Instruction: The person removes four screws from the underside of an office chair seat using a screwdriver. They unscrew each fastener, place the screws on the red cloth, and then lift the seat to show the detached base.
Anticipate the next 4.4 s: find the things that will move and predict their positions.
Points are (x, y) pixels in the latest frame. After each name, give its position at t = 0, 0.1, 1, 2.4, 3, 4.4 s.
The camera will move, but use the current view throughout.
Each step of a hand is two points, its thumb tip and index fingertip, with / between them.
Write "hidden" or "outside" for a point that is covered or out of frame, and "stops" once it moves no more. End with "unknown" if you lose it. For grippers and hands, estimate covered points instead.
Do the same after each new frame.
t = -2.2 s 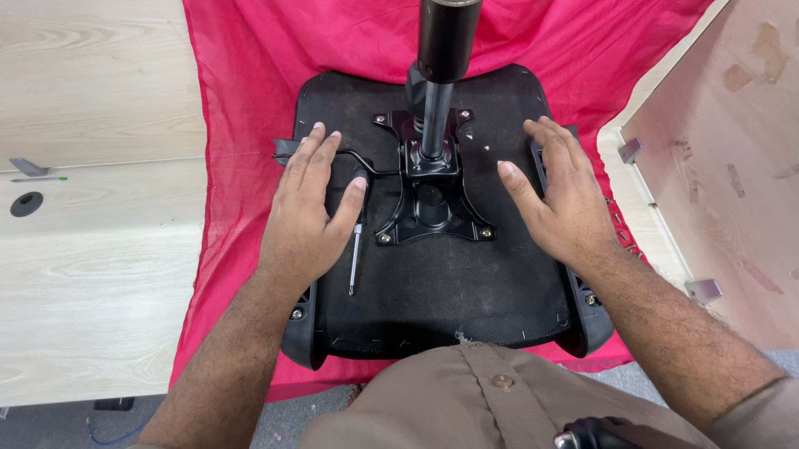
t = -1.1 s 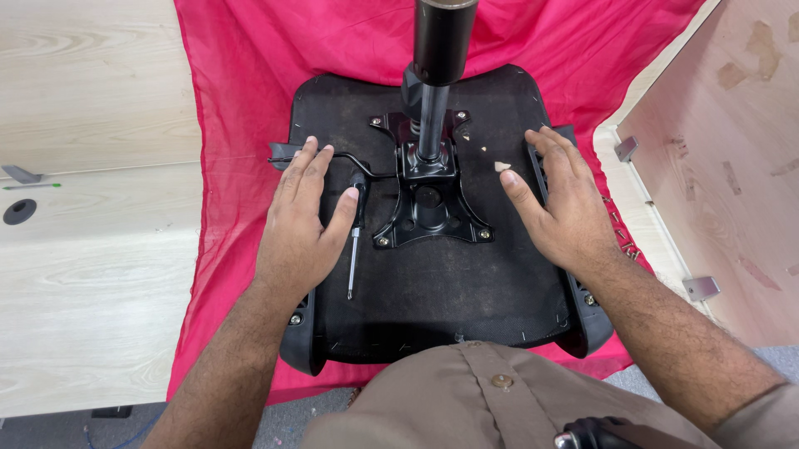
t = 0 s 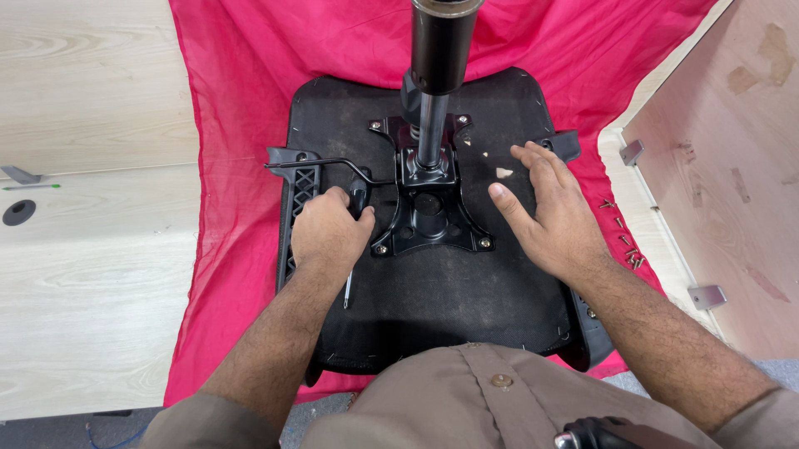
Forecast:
black office chair seat: (428, 221) (428, 221) (428, 221) (425, 217) (426, 214) (452, 213)
black-handled screwdriver: (353, 234) (354, 235) (223, 269) (278, 305) stops
left hand: (368, 212)/(345, 208) (367, 213)/(347, 211) (237, 258)/(214, 259) (285, 203)/(311, 222) (319, 198)/(296, 215) (371, 162)/(351, 155)
right hand: (495, 188)/(522, 150) (495, 189)/(521, 151) (463, 193)/(486, 151) (467, 172)/(493, 126) (541, 173)/(526, 205) (585, 240)/(571, 253)

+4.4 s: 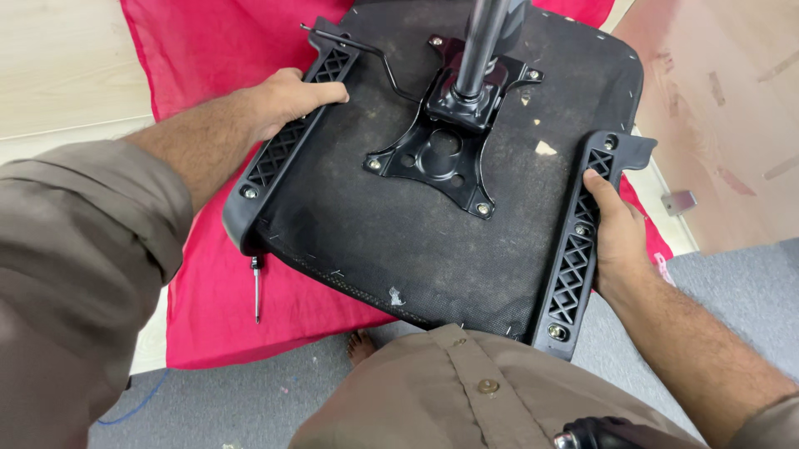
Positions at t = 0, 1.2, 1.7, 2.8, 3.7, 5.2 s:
black office chair seat: (439, 156) (428, 137) (422, 146) (395, 148) (389, 169) (404, 137)
left hand: (344, 100)/(318, 94) (390, 53)/(382, 37) (397, 58)/(393, 28) (264, 185)/(278, 215) (258, 180)/(245, 200) (350, 28)/(337, 19)
right hand: (589, 176)/(571, 191) (506, 249)/(487, 263) (485, 285)/(467, 301) (645, 146)/(618, 186) (516, 157)/(516, 175) (466, 300)/(460, 297)

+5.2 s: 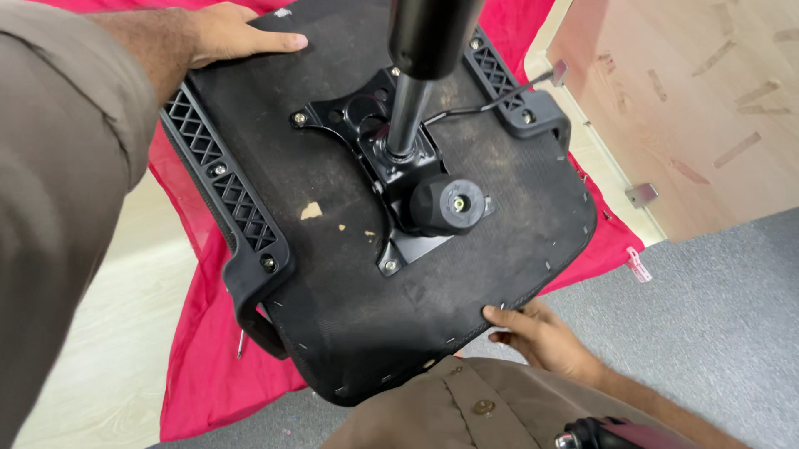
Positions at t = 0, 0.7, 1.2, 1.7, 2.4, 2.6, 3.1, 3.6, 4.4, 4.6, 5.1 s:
black office chair seat: (390, 156) (392, 172) (388, 175) (398, 169) (399, 165) (397, 166) (392, 176) stops
black-handled screwdriver: (242, 337) (242, 337) (242, 337) (150, 402) (228, 321) (227, 314) (242, 353) hidden hidden hidden (223, 319)
left hand: (303, 46)/(281, 34) (218, 113)/(178, 103) (272, 291)/(229, 305) (189, 393)/(175, 424) (256, 337)/(245, 339) (260, 330)/(243, 337) (188, 262)/(239, 266) (206, 210)/(232, 232) (143, 242)/(187, 253) (168, 321)/(176, 337) (244, 343)/(228, 362)
right hand: (490, 309)/(480, 303) (504, 304)/(490, 323) (562, 257)/(592, 281) (537, 174)/(576, 158) (537, 171)/(575, 161) (537, 171)/(572, 159) (562, 87)/(524, 126) (528, 86)/(509, 125) (555, 82)/(575, 72) (536, 153)/(543, 152) (501, 207)/(510, 205)

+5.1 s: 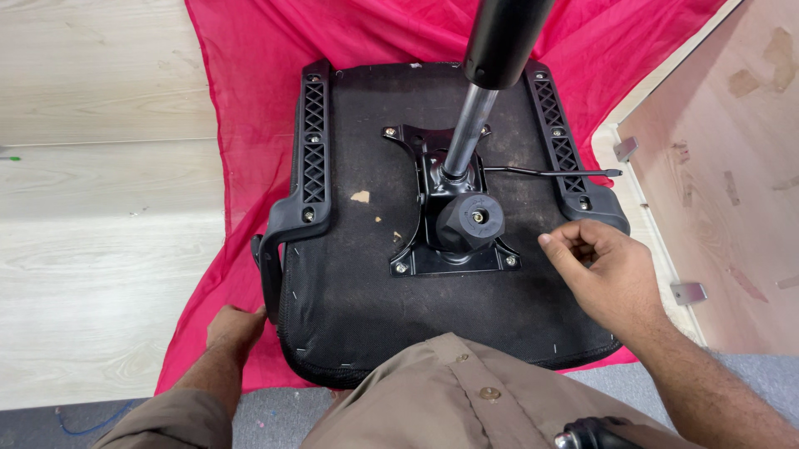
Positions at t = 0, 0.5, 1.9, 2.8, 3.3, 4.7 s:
black-handled screwdriver: (261, 277) (261, 270) (325, 241) (467, 206) (453, 219) (424, 226)
left hand: (268, 306)/(246, 318) (270, 290)/(252, 302) (324, 272)/(327, 271) (391, 262)/(379, 248) (396, 296)/(386, 281) (428, 164)/(415, 161)
right hand: (545, 241)/(553, 245) (549, 249)/(557, 255) (540, 181)/(536, 178) (497, 177)/(498, 142) (465, 214)/(472, 166) (442, 207)/(423, 165)

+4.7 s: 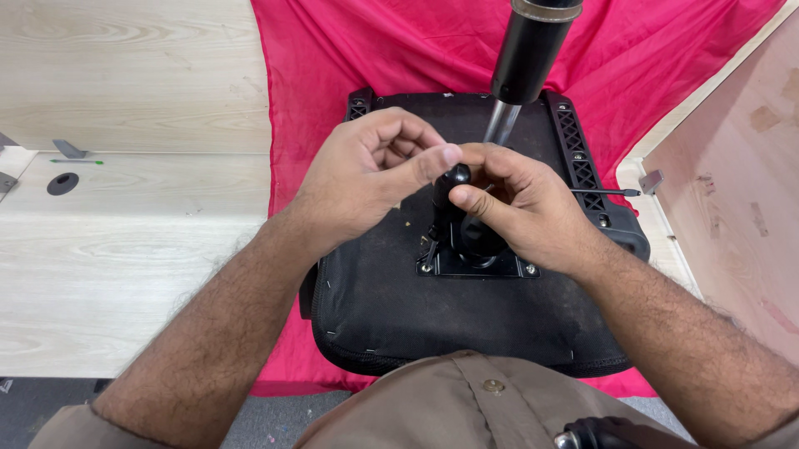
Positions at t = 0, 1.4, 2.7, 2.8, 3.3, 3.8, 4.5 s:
left hand: (448, 154)/(438, 155) (453, 156)/(429, 159) (446, 152)/(424, 172) (435, 153)/(415, 177) (356, 210)/(344, 226) (444, 165)/(418, 180) (335, 257)/(264, 282)
right hand: (458, 196)/(443, 161) (422, 216)/(450, 178) (450, 207)/(436, 178) (445, 208)/(435, 165) (454, 212)/(432, 178) (426, 222)/(449, 180) (448, 196)/(415, 170)

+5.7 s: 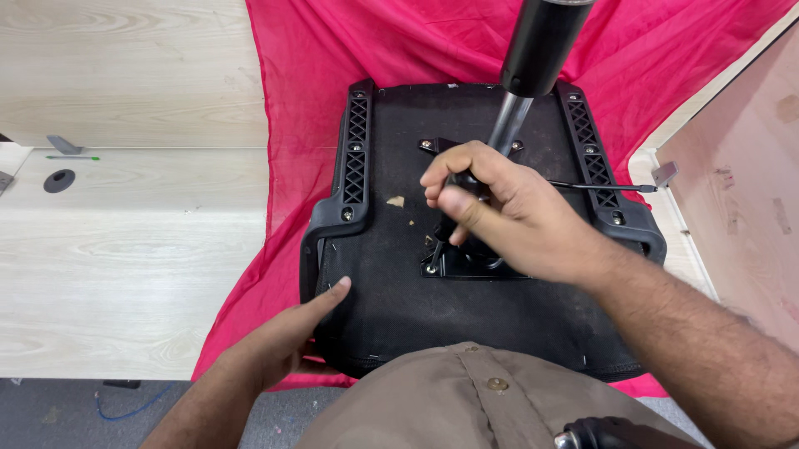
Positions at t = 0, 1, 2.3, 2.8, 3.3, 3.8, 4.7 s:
black-handled screwdriver: (449, 220) (430, 215) (430, 215) (434, 219) (430, 221) (437, 213) (436, 211)
left hand: (345, 282)/(336, 319) (337, 268)/(346, 300) (334, 267)/(354, 292) (349, 243)/(322, 261) (445, 165)/(410, 171) (446, 163)/(419, 146) (452, 166)/(427, 157)
right hand: (440, 199)/(423, 182) (416, 218)/(417, 202) (423, 154)/(421, 180) (434, 187)/(404, 195) (427, 189)/(413, 180) (427, 208)/(408, 160) (426, 218)/(442, 161)

